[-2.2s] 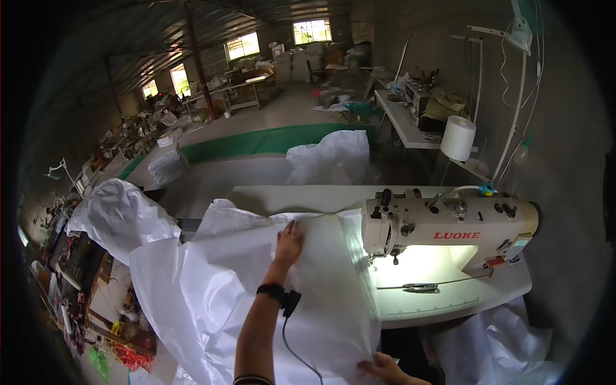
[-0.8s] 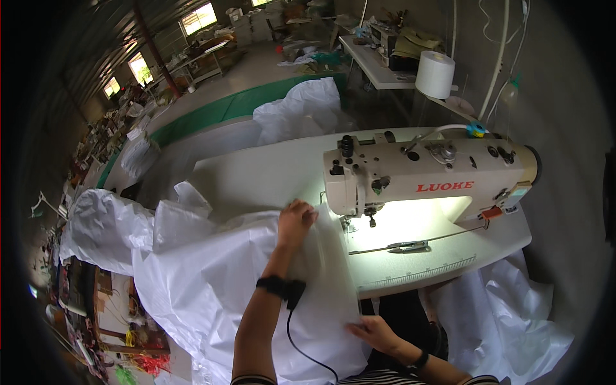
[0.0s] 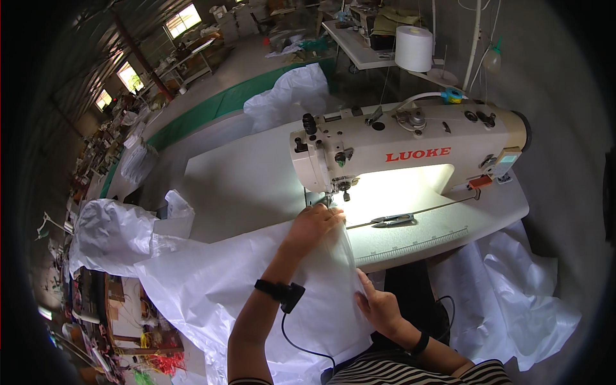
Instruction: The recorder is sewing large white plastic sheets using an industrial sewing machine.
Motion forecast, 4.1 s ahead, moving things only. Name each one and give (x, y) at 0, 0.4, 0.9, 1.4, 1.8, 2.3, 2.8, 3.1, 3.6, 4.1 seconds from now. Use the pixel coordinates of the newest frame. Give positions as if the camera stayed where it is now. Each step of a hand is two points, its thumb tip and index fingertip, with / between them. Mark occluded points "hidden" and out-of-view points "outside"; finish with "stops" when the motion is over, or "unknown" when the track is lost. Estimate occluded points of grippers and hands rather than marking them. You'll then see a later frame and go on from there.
large white plastic sheet: (255, 294) (256, 293) (253, 292) (250, 286) (249, 278) stops
left hand: (333, 226)/(339, 218) (329, 221)/(332, 216) (329, 221)/(333, 213) (339, 239)/(330, 213) (340, 228)/(331, 203) (340, 228)/(333, 207) (338, 224)/(333, 203) (338, 229)/(334, 208) (338, 233)/(336, 211) (337, 245)/(338, 229)
right hand: (358, 297)/(361, 270) (359, 296)/(354, 274) (355, 278)/(354, 266) (346, 277)/(345, 259) (348, 263)/(346, 249) (348, 250)/(346, 239) (352, 180)/(355, 187) (352, 181)/(355, 189) (352, 181)/(356, 190) (364, 240)/(371, 242)

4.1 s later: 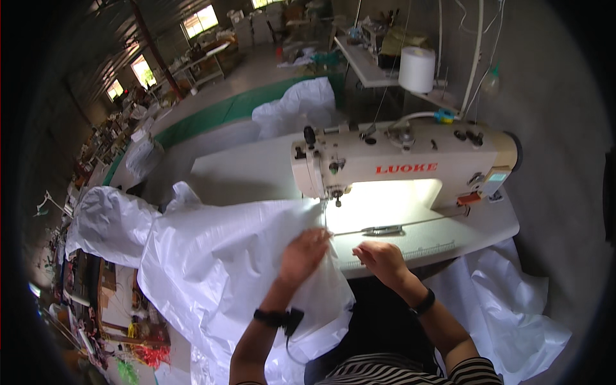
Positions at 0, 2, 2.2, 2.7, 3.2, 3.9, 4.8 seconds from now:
large white plastic sheet: (241, 274) (252, 309) (254, 307) (249, 298) (249, 304) (246, 284) (239, 260)
left hand: (329, 254)/(331, 239) (313, 373)/(310, 368) (315, 367)/(314, 364) (295, 368)/(291, 368) (331, 376)/(329, 375) (337, 364)/(336, 364) (316, 287)/(313, 275)
right hand: (355, 251)/(362, 254) (327, 379)/(323, 372) outside/(320, 383) (331, 338)/(334, 333) outside/(336, 384) (333, 281)/(335, 260) (327, 239)/(329, 226)

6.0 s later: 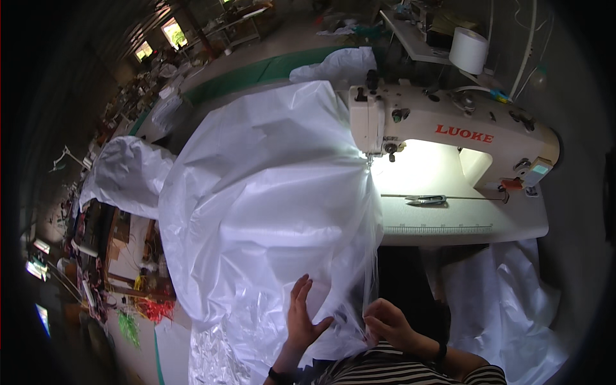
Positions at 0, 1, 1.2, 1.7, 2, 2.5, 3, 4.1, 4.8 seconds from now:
large white plastic sheet: (269, 226) (275, 228) (276, 232) (273, 231) (269, 240) (266, 245) (267, 244) (259, 285) (263, 277)
left hand: (330, 312)/(309, 287) (307, 275)/(297, 262) (280, 304)/(272, 295) (299, 310)/(300, 303) (299, 349)/(299, 343) (263, 339)/(266, 333) (221, 315)/(223, 314) (300, 379)/(296, 374) (329, 375)/(331, 371)
right hand: (368, 321)/(366, 320) (345, 368)/(353, 363) (341, 370)/(348, 365) (337, 369)/(343, 364) (313, 376)/(322, 369) outside/(275, 373) (337, 299)/(348, 293) outside outside

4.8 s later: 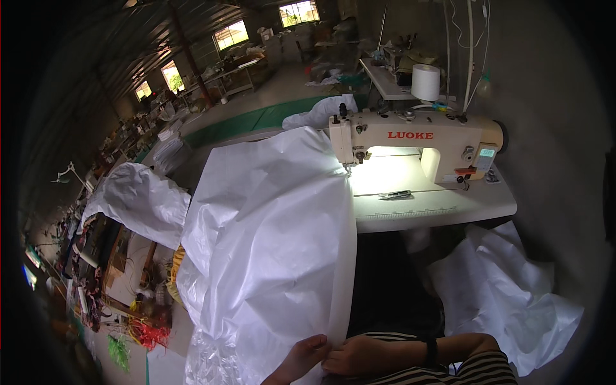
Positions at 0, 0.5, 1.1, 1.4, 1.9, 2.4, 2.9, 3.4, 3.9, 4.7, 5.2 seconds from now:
large white plastic sheet: (269, 250) (272, 232) (274, 219) (273, 214) (281, 210) (280, 207) (272, 206) (278, 197) (276, 202) (278, 201) (277, 208)
left hand: (329, 347)/(331, 343) (355, 352)/(350, 350) (349, 309)/(346, 303) (352, 265)/(349, 263) (322, 296)/(320, 286) (278, 276)/(276, 283) (294, 229)/(289, 229) (293, 213)/(288, 213) (299, 190)/(293, 188) (357, 224)/(352, 203) (353, 257)/(355, 236)
right hand: (335, 364)/(341, 361) (356, 232)/(355, 231) (356, 223)/(355, 209) (350, 205)/(353, 199) (363, 251)/(365, 234) (357, 246)/(355, 228) (352, 203)/(352, 197) (355, 221)/(353, 209) (353, 202)/(350, 190) (366, 166)/(369, 175) (385, 189)/(389, 193)

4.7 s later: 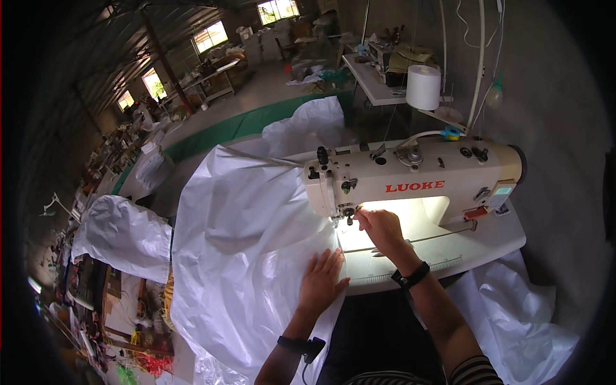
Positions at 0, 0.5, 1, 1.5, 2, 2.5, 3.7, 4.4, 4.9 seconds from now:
large white plastic sheet: (255, 260) (256, 264) (242, 276) (224, 259) (256, 263) (258, 268) (258, 275) (272, 290) (270, 292)
left hand: (348, 279)/(341, 256) (346, 310)/(346, 290) (321, 350)/(317, 339) (290, 345)/(282, 322) (317, 374)/(323, 353) (257, 295)/(247, 272) (191, 250)/(198, 242) (350, 370)/(353, 367) (313, 280)/(314, 265)
right hand: (356, 214)/(360, 223) (379, 241)/(384, 244) (309, 311)/(299, 304) (244, 248)/(245, 243) (395, 364)/(395, 358) (340, 330)/(338, 331) (345, 320)/(347, 326) (351, 312)/(348, 306) (357, 309)/(360, 290)

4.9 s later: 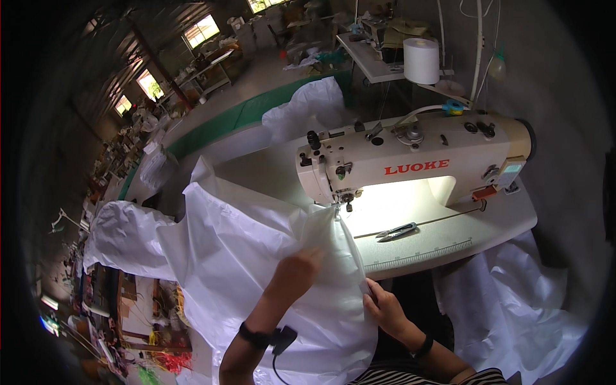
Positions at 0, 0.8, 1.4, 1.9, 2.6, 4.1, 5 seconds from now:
large white plastic sheet: (274, 284) (266, 282) (266, 282) (265, 278) (265, 279) (265, 275) (264, 273)
left hand: (318, 269)/(318, 253) (337, 242)/(342, 226) (339, 241)/(344, 227) (340, 241)/(345, 228) (334, 241)/(341, 230) (338, 228)/(339, 222) (336, 231)/(342, 221)
right hand: (365, 297)/(366, 277) (361, 268)/(355, 250) (355, 254)/(355, 246) (355, 246)/(353, 239) (351, 229)/(343, 216) (356, 267)/(363, 262) (356, 261)/(352, 246)

